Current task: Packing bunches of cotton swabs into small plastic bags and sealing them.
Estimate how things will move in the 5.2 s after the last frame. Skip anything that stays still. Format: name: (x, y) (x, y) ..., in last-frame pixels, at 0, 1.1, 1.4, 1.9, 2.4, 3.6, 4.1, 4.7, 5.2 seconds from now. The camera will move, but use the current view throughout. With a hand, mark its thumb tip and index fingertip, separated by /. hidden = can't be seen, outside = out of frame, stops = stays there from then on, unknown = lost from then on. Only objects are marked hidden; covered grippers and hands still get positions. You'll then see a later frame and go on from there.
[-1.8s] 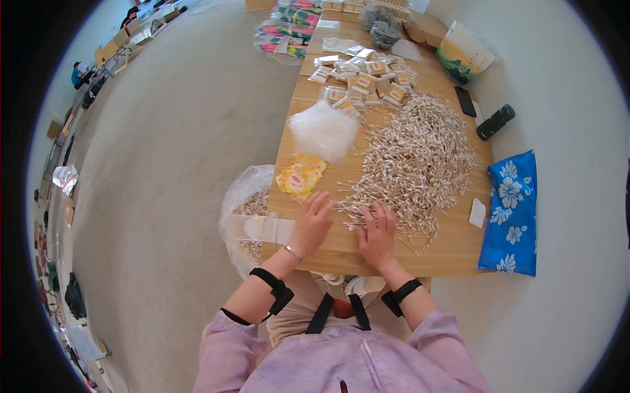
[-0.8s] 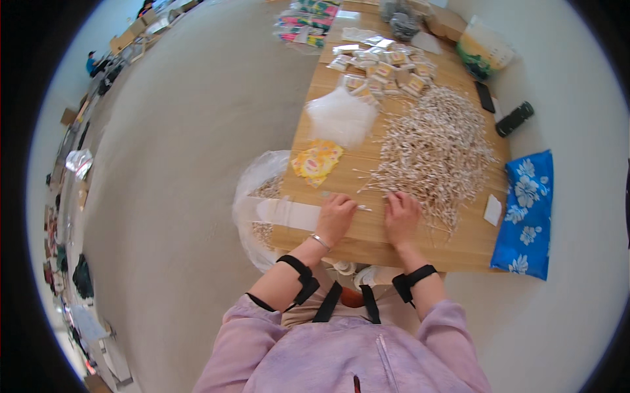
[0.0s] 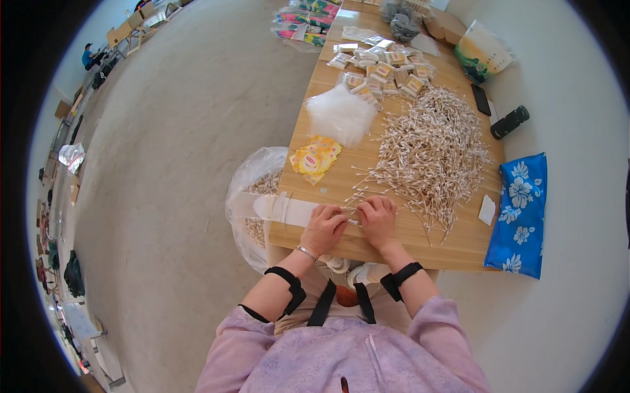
bunch of cotton swabs: (349, 216) (350, 217) (352, 215) (347, 215) (350, 213) (353, 214) (337, 204) (345, 212) (349, 213)
left hand: (345, 224)/(345, 219) (347, 226)/(346, 212) (348, 221)/(342, 194) (345, 220)/(340, 193) (346, 219)/(340, 192) (348, 219)/(347, 203) (321, 203)/(320, 194) (325, 202)/(325, 190) (325, 199)/(326, 188)
right hand: (362, 210)/(363, 207) (368, 204)/(370, 202) (376, 195)/(379, 191) (360, 200)/(362, 199) (361, 207)/(362, 205) (383, 210)/(383, 205) (330, 225)/(349, 195) (364, 215)/(366, 201) (370, 209)/(369, 200)

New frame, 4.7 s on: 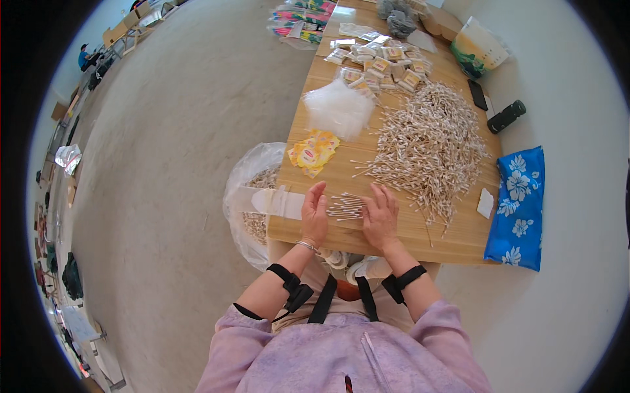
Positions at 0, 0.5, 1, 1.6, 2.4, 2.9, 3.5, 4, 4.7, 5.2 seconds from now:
left hand: (324, 196)/(324, 184) (324, 193)/(325, 182) (328, 194)/(332, 183) (321, 188)/(329, 178) (320, 188)/(329, 178) (325, 191)/(334, 180) (321, 191)/(331, 179) (321, 190)/(329, 179) (343, 245)/(339, 216) (347, 245)/(341, 211)
right hand: (363, 209)/(365, 195) (369, 203)/(368, 194) (366, 203)/(369, 190) (358, 209)/(374, 186) (352, 205)/(351, 187) (364, 196)/(363, 182) (338, 226)/(360, 195) (331, 233)/(355, 197) stops

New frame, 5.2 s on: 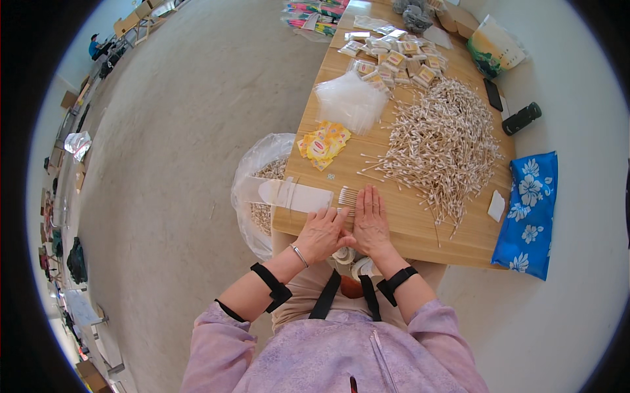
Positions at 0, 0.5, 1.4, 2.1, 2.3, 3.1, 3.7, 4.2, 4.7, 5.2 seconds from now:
bunch of cotton swabs: (350, 201) (351, 203) (352, 201) (349, 204) (350, 203) (306, 200) (304, 201) (297, 199) (291, 196) (284, 193)
small clear plastic bag: (258, 190) (258, 190) (258, 190) (258, 190) (258, 190) (258, 190) (258, 190) (274, 195) (273, 193) (270, 189)
left hand: (352, 240)/(347, 206) (353, 234)/(347, 200) (354, 224)/(346, 194) (343, 219)/(344, 190) (339, 200)/(337, 184) (294, 180)/(303, 171) (291, 181)/(301, 172) (274, 209)/(282, 179) (276, 210)/(285, 182) (273, 201)/(268, 168)
right hand: (340, 229)/(363, 190) (344, 230)/(363, 191) (346, 225)/(363, 191) (337, 232)/(360, 196) (335, 233)/(361, 197) (299, 220)/(318, 191) (297, 222)/(317, 191) (289, 221)/(308, 190) (282, 218)/(302, 186) (274, 218)/(292, 184)

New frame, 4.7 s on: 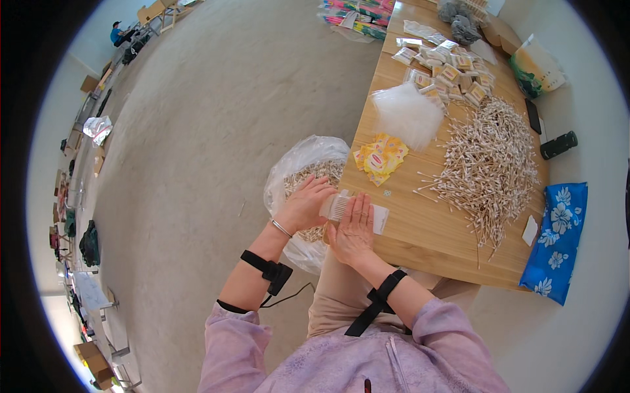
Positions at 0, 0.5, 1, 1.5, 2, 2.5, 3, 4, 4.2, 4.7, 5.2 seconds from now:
bunch of cotton swabs: (341, 207) (332, 203) (320, 202) (326, 205) stops
yellow label card: (375, 161) (375, 161) (375, 161) (375, 161) (375, 161) (385, 157) (347, 205) (337, 205) (334, 206) (333, 208) (329, 208)
left hand: (324, 220)/(336, 192) (321, 210)/(318, 176) (323, 190)/(324, 192) (319, 187)/(326, 195) (319, 189)/(323, 197) (321, 189)/(325, 198) (321, 187)/(324, 196) (322, 188)/(323, 195) (322, 188)/(324, 196) (322, 188)/(324, 196) (317, 188)/(321, 195)
right hand: (329, 228)/(354, 198) (320, 228)/(343, 195) (315, 223)/(338, 190) (326, 224)/(353, 193) (347, 195)/(365, 174) (383, 159)/(394, 154) (351, 202)/(355, 193) (343, 202)/(344, 193) (341, 194)/(342, 187) (344, 211)/(347, 210) (346, 213)/(349, 204)

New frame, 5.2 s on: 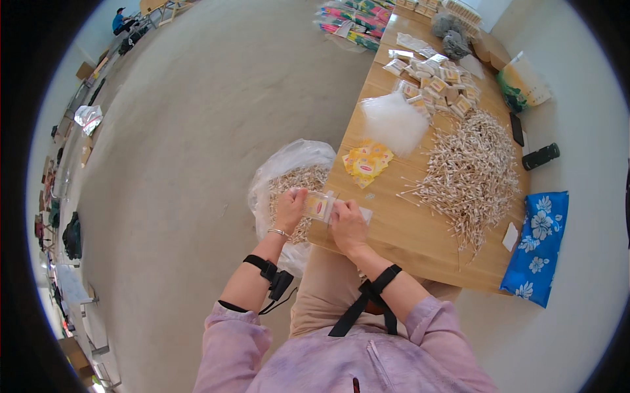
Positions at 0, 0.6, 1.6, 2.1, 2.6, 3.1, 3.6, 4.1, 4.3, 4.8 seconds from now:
bunch of cotton swabs: hidden hidden hidden hidden hidden hidden hidden (411, 212) (412, 227) (407, 220)
left hand: (305, 189)/(308, 196) (308, 188)/(310, 194) (307, 179)/(298, 167) (412, 237)/(423, 218) (413, 233)/(420, 218) (407, 215)/(412, 205) (399, 217)/(403, 207) (401, 215)/(402, 211) (402, 226)/(406, 223) (403, 230)/(409, 224)
right hand: (333, 214)/(336, 205) (324, 236)/(337, 208) (458, 244)/(479, 245) (428, 228)/(433, 216) (449, 197)/(456, 179) (430, 235)/(437, 224) (431, 221)/(438, 211) (440, 220)/(442, 218) (437, 214)/(438, 212) (415, 216)/(415, 213)

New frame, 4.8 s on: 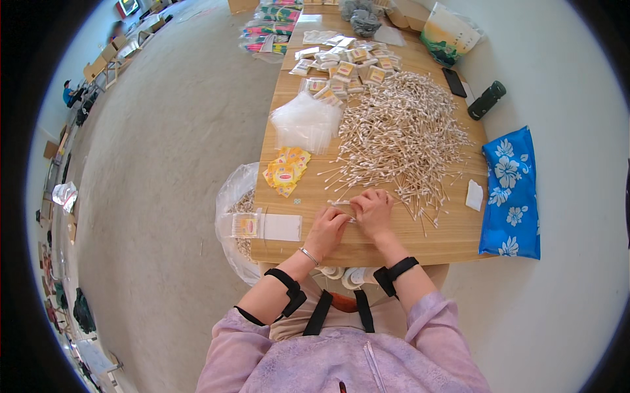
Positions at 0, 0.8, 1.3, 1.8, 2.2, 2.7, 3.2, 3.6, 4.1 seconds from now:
bunch of cotton swabs: (346, 212) (352, 216) (352, 220) (343, 220) (346, 220) (350, 221) (334, 220) (332, 225) (340, 221)
left hand: (344, 224)/(348, 217) (336, 209)/(335, 207) (344, 229)/(343, 217) (344, 228)/(341, 213) (344, 231)/(340, 203) (341, 230)/(338, 206) (315, 207)/(314, 195) (311, 207)/(313, 195) (315, 212)/(314, 198)
right hand: (355, 206)/(354, 203) (379, 216)/(380, 209) (372, 202)/(373, 200) (347, 210)/(347, 206) (365, 216)/(361, 208) (368, 213)/(369, 201) (330, 238)/(343, 207) (329, 247)/(340, 213) (355, 223)/(371, 197)

